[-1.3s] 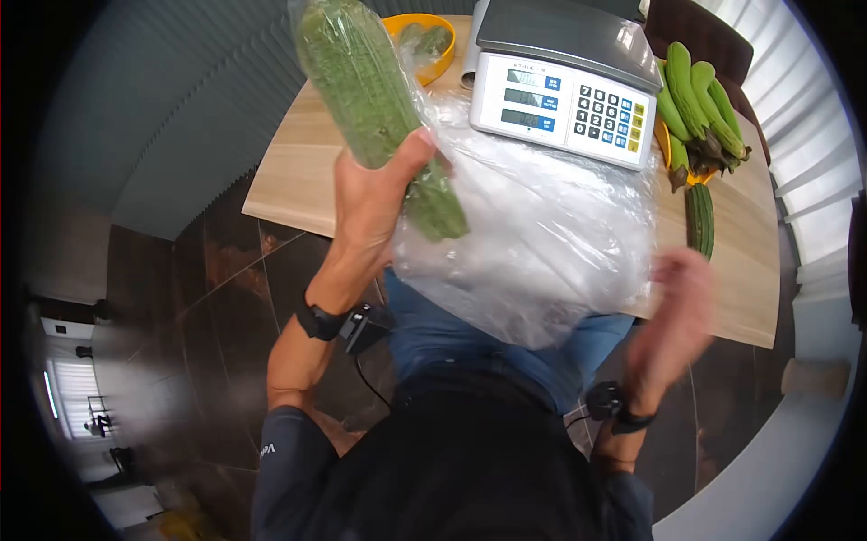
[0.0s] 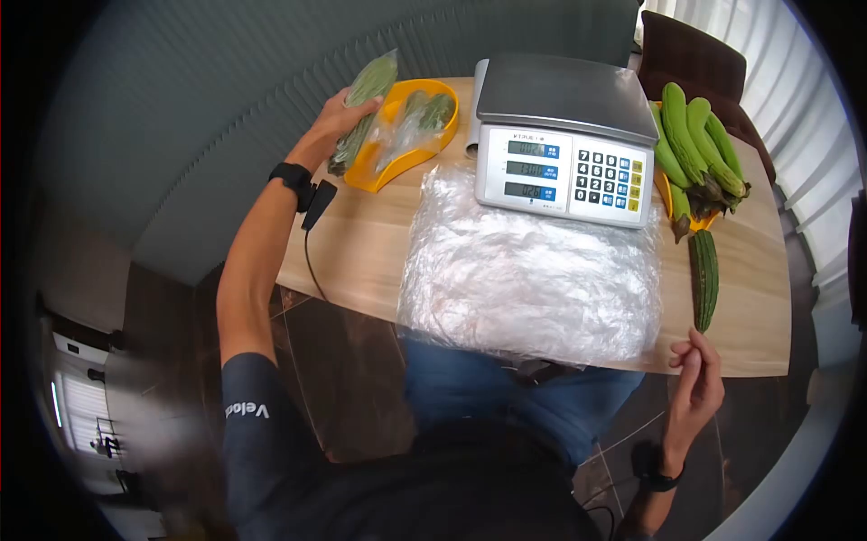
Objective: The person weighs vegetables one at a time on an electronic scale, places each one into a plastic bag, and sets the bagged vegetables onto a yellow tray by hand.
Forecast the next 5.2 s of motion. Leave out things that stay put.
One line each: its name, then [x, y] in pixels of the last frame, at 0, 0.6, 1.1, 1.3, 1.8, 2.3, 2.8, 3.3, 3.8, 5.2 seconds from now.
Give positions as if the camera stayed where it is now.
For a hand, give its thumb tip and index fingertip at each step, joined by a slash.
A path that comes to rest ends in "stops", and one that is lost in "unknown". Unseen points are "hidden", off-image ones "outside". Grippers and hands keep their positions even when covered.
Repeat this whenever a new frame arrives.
green gourd wrapped in clear plastic: [362, 111] [384, 124] [383, 118] [386, 116] [386, 114] [382, 131] stops
dark green ridged gourd: [703, 279] [703, 279] [747, 278] [668, 136] [564, 76] [572, 88] [572, 88] [572, 88] [572, 88] [495, 255]
clear plastic bag: hidden hidden hidden hidden hidden hidden [563, 288] [564, 286] [543, 271] [487, 326]
left hand: [381, 102]/[368, 95] [395, 130]/[373, 112] [410, 130]/[377, 111] [407, 130]/[378, 111] [395, 127]/[380, 113] [438, 205]/[437, 193] [611, 293]/[600, 290] [567, 298]/[564, 294] [550, 299]/[545, 291] [439, 202]/[397, 161]
right hand: [696, 357]/[693, 336] [721, 314]/[743, 295] [731, 315]/[744, 299] [680, 177]/[697, 142] [571, 97]/[586, 63] [715, 232]/[708, 216] [690, 369]/[681, 363] [614, 292]/[617, 276] [641, 179]/[651, 169] [521, 299]/[522, 275]

